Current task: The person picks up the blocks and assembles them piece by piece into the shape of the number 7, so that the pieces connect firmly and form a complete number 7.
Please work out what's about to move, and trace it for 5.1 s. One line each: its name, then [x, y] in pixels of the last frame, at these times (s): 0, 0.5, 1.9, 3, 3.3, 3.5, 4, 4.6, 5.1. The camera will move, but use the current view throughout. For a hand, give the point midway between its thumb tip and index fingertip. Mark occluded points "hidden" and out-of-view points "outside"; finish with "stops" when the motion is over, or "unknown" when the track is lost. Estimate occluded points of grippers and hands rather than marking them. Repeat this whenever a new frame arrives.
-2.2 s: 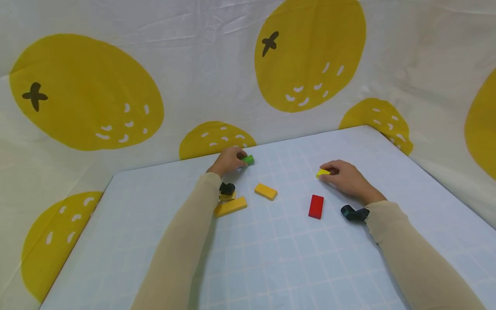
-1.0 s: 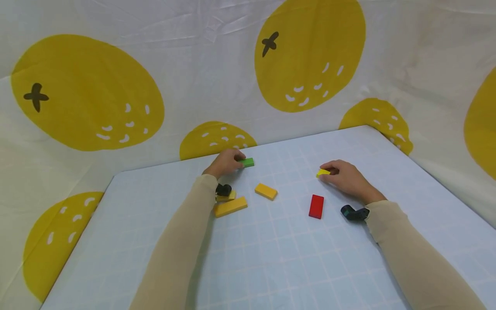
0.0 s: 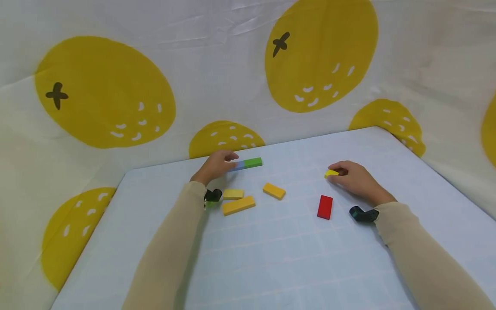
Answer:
small bright yellow cube: [331, 174] [331, 174] [331, 174] [330, 171] [327, 170] [326, 170] [318, 170] [310, 165] [306, 166]
left hand: [236, 162] [227, 171] [210, 193] [213, 200] stops
right hand: [330, 175] [330, 175] [333, 175] [333, 173] [330, 172] [327, 171] [320, 171] [311, 166] [308, 167]

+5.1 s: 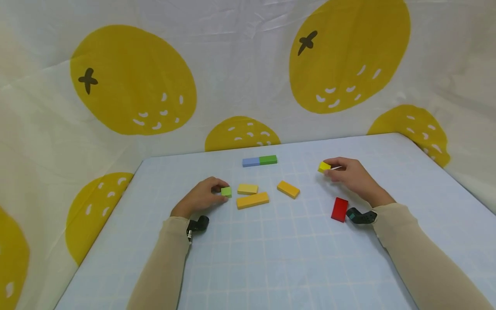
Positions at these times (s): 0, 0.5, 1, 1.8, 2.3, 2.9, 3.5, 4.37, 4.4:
small bright yellow cube: [324, 167] [320, 170] [314, 172] [301, 165] [294, 160] [288, 160] [283, 158] stops
right hand: [326, 168] [321, 171] [314, 172] [301, 165] [295, 159] [289, 158] [286, 157] stops

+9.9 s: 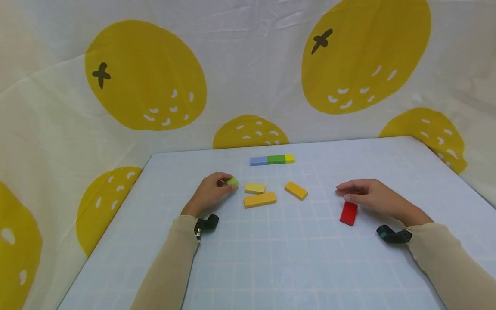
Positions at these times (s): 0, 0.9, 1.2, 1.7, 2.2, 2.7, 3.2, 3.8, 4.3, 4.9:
small light green cube: [233, 183] [232, 179] [233, 179] [234, 179] [234, 179] [234, 179] [242, 175] [254, 168] [265, 168] [275, 167]
left hand: [233, 184] [232, 180] [233, 180] [234, 180] [233, 181] [234, 181] [242, 176] [255, 169] [266, 169] [276, 169]
right hand: [342, 194] [346, 204] [351, 208] [350, 209] [346, 210] stops

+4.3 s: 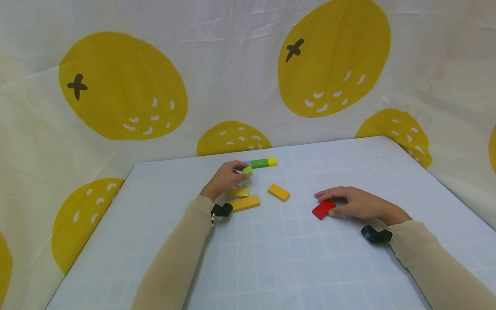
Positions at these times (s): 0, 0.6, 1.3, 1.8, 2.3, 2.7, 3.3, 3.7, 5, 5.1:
small light green cube: [247, 171] [257, 170] [269, 171] [272, 170] stops
left hand: [249, 172] [259, 172] [268, 173] [271, 175] [272, 173] [271, 174] [274, 172] stops

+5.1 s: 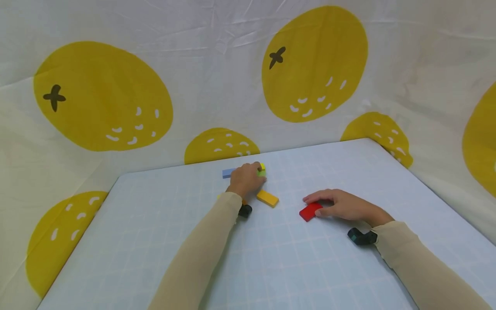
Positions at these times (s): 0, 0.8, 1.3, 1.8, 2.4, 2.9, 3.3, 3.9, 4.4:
red rectangular block: [311, 210] [311, 211] [311, 211] [311, 211] [310, 209] [311, 208] [311, 207] [307, 197] [299, 189]
long orange-yellow block: [245, 201] [245, 201] [238, 205] [232, 209] stops
left hand: [262, 175] [261, 174] [254, 176] [242, 187] [226, 191] [227, 195] [226, 198] stops
right hand: [310, 210] [311, 209] [310, 210] [310, 210] [309, 209] [313, 209] [313, 209] [309, 195] [298, 186]

